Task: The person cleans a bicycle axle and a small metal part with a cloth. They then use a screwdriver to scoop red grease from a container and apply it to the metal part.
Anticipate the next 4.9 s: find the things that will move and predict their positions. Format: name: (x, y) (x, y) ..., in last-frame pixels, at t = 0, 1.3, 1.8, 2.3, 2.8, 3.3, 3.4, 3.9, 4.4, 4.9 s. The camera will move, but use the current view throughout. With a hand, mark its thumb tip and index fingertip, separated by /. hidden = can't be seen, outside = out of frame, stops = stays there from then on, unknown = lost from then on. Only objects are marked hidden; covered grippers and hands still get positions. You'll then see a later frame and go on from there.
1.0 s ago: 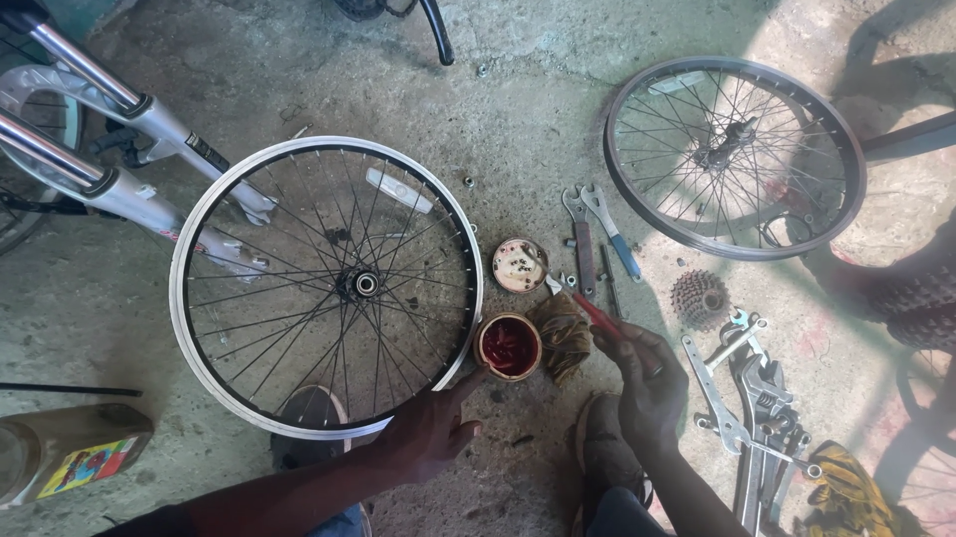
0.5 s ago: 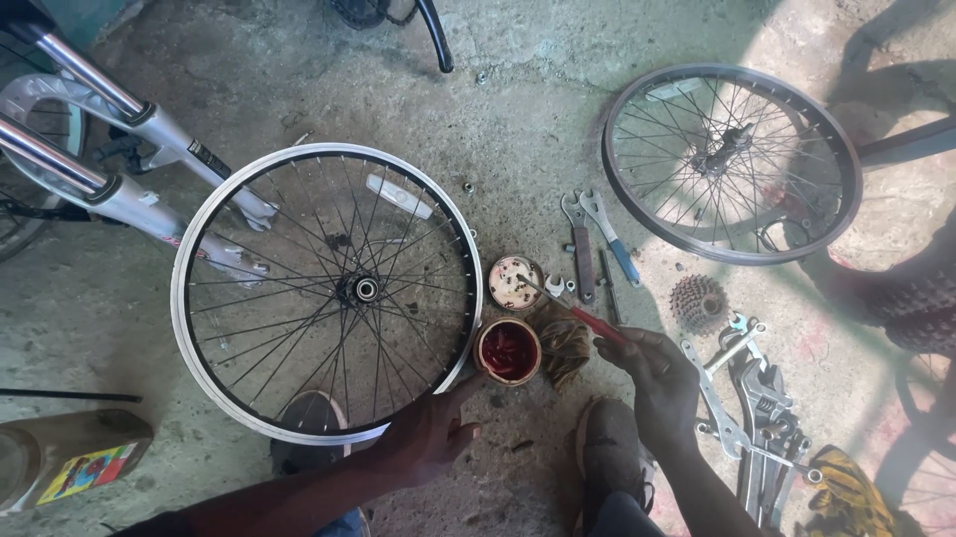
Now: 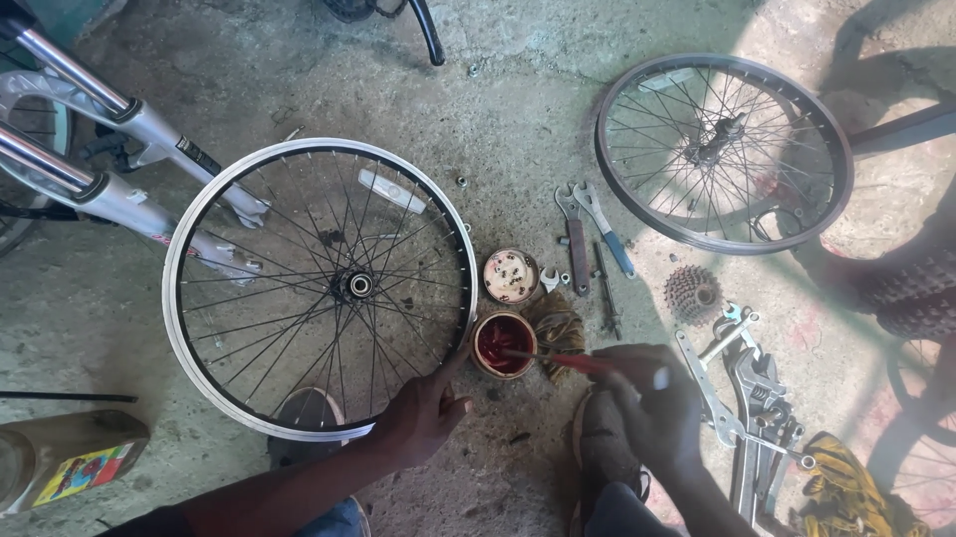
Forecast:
red-handled screwdriver: (568, 361) (544, 352) (550, 355) (553, 353) (546, 350) (562, 353) (562, 356) (606, 327) (558, 315) (581, 309)
left hand: (464, 408)/(466, 345) (470, 418)/(476, 353) (470, 419)/(477, 352) (469, 415)/(478, 348) (465, 412)/(480, 350) (467, 412)/(482, 347) (470, 406)/(486, 348) (471, 398)/(478, 392) (460, 381)/(466, 381) (476, 278)/(466, 273)
right hand: (608, 374)/(613, 361) (543, 372)/(564, 350) (567, 372)/(580, 361) (568, 366)/(580, 356) (559, 366)/(570, 357) (602, 372)/(608, 363) (612, 377)/(615, 368) (645, 365)/(652, 349) (587, 357)/(587, 350) (618, 352)/(622, 347)

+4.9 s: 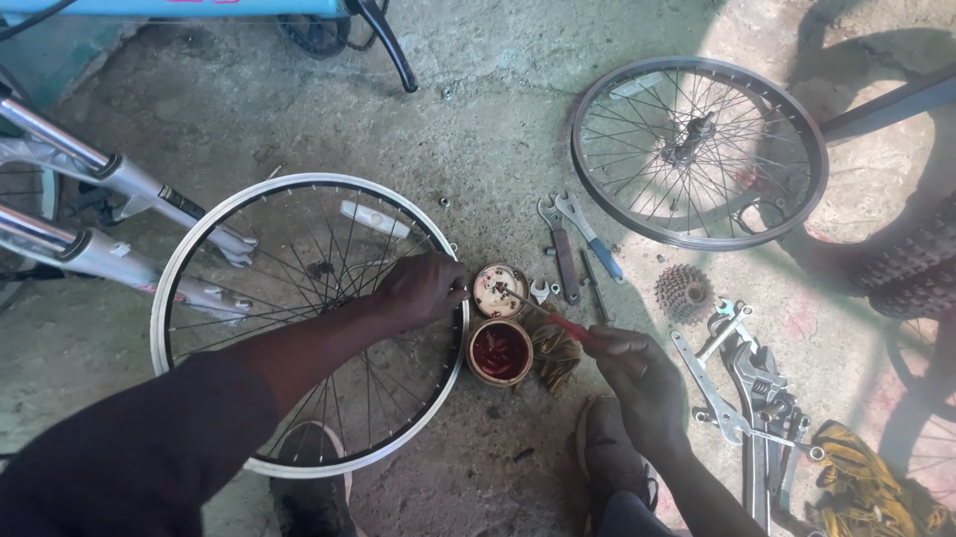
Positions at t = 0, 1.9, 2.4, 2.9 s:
red-handled screwdriver: (560, 321) (577, 339) (560, 336) (551, 350)
left hand: (458, 297)/(449, 294) (460, 319)/(479, 309) (444, 326)/(430, 325) (459, 317)/(476, 306)
right hand: (600, 361)/(603, 355) (618, 366)/(606, 352) (584, 376)/(582, 366) (574, 395)/(570, 388)

